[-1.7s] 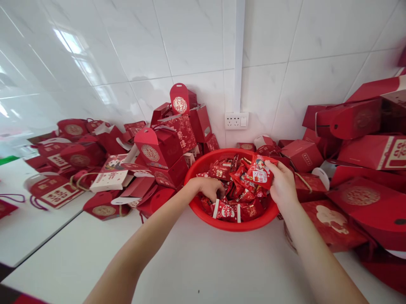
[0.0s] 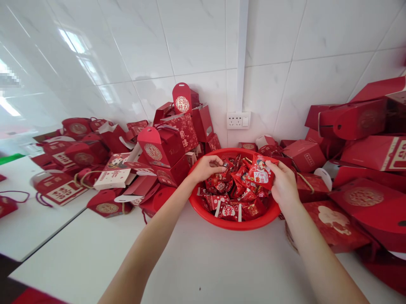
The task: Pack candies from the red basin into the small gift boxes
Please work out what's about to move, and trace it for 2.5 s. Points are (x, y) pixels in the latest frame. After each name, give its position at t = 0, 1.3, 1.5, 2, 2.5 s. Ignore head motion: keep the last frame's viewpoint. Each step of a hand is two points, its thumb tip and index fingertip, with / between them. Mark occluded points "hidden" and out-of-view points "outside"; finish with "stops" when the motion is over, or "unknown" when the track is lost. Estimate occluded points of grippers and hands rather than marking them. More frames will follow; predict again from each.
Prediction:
small red wrapped candies: hidden hidden (220, 193) (225, 171) (226, 168)
left hand: (228, 171)/(220, 167) (215, 200)/(226, 199) (213, 199)/(219, 205) (227, 174)/(227, 175) (228, 169)/(226, 171)

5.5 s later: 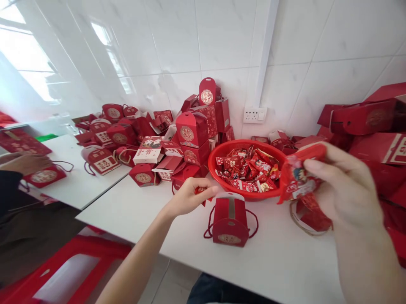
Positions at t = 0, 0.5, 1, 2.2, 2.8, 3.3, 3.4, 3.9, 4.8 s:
large red snack packet with cartoon print: (301, 175) (263, 230) (255, 240) (268, 286) (264, 279) (263, 279) (264, 278) (276, 276) (225, 204)
small red wrapped candies: (201, 193) (221, 205) hidden (213, 202) (215, 222) stops
small red gift box with gold emblem and cord handles: (230, 221) (229, 225) (225, 224) (218, 227) (218, 229) (222, 230) (224, 229) (227, 223) (227, 228)
left hand: (217, 187)/(209, 199) (223, 201)/(232, 208) (231, 195)/(231, 206) (212, 218)/(222, 210) (215, 211)/(216, 206) (245, 213)/(238, 216) (239, 218)/(234, 218) (212, 219)/(226, 204) (228, 246)/(217, 187)
right hand: (300, 159)/(297, 154) (247, 208)/(249, 216) (237, 225)/(246, 230) (252, 249)/(218, 236) (238, 247)/(232, 235) (238, 243)/(234, 226) (239, 244)/(234, 225) (245, 240)/(237, 217) (232, 203)/(219, 186)

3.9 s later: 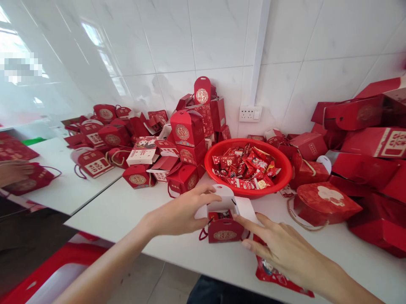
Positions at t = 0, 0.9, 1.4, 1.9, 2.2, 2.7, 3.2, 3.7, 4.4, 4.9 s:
large red snack packet with cartoon print: (276, 274) (222, 202) (222, 221) (222, 223) (221, 223) (222, 222) (227, 223) (227, 223) hidden hidden
small red gift box with gold emblem and cord handles: (225, 223) (225, 228) (224, 226) (225, 226) (225, 225) (225, 224) (226, 226) (227, 224) (228, 236) (229, 231)
left hand: (209, 218)/(224, 202) (227, 245)/(214, 186) (223, 243)/(205, 182) (224, 242)/(212, 184) (225, 242)/(212, 186) (225, 239)/(218, 189) (226, 242)/(215, 196) (214, 221)/(203, 193) (233, 270)/(226, 215) (223, 218)/(221, 202)
right hand: (244, 239)/(235, 216) (229, 201)/(216, 184) (229, 219)/(215, 218) unknown

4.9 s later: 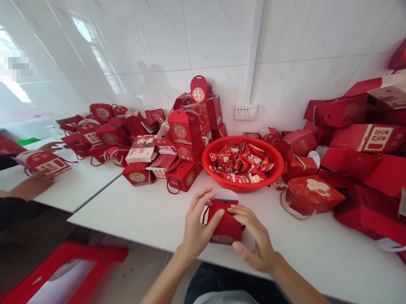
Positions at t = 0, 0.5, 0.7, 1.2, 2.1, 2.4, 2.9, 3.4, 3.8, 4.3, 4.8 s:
small red gift box with gold emblem and cord handles: (224, 221) (224, 219) (225, 219) (217, 211) (224, 213) (223, 209) (224, 212) (223, 209) (222, 212) stops
left hand: (218, 210)/(216, 195) (218, 209)/(220, 199) (220, 209)/(222, 204) (212, 201)/(208, 188) (204, 192)/(202, 175) (219, 201)/(222, 185) (225, 192)/(230, 179) (219, 195)/(228, 181) (223, 192)/(225, 176) (211, 204)/(230, 193) (210, 197)/(229, 188)
right hand: (234, 242)/(230, 219) (236, 225)/(238, 205) (235, 222)/(240, 197) (245, 212)/(244, 203) (248, 212)/(244, 187) (232, 218)/(229, 183) (228, 216)/(228, 174) (222, 221)/(225, 178) (222, 237)/(238, 187) (222, 232)/(236, 196) (222, 233)/(241, 197)

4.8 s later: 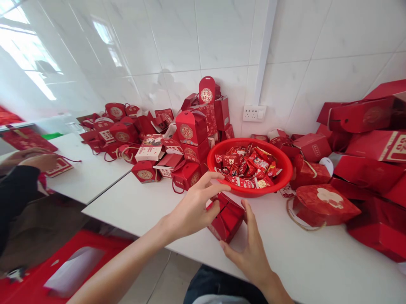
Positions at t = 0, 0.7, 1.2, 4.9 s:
small red gift box with gold emblem and cord handles: (225, 218) (189, 209) (181, 203) hidden
left hand: (214, 201)/(234, 193) (182, 182)/(189, 175) (173, 188)/(172, 178) unknown

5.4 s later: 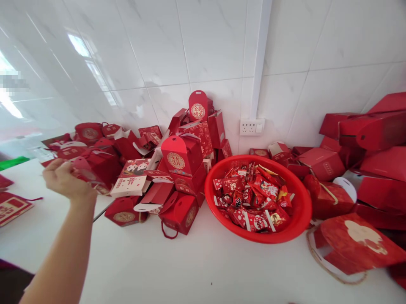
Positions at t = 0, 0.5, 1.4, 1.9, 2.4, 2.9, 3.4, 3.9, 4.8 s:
small red gift box with gold emblem and cord handles: (96, 169) (94, 177) stops
left hand: (73, 166)/(62, 163) (257, 208)/(261, 207) (266, 220)/(269, 214) (267, 221)/(269, 215) (273, 209)/(275, 205) (282, 259)/(279, 264) (243, 261)/(253, 267) (221, 282)/(233, 259) (220, 300)/(226, 247)

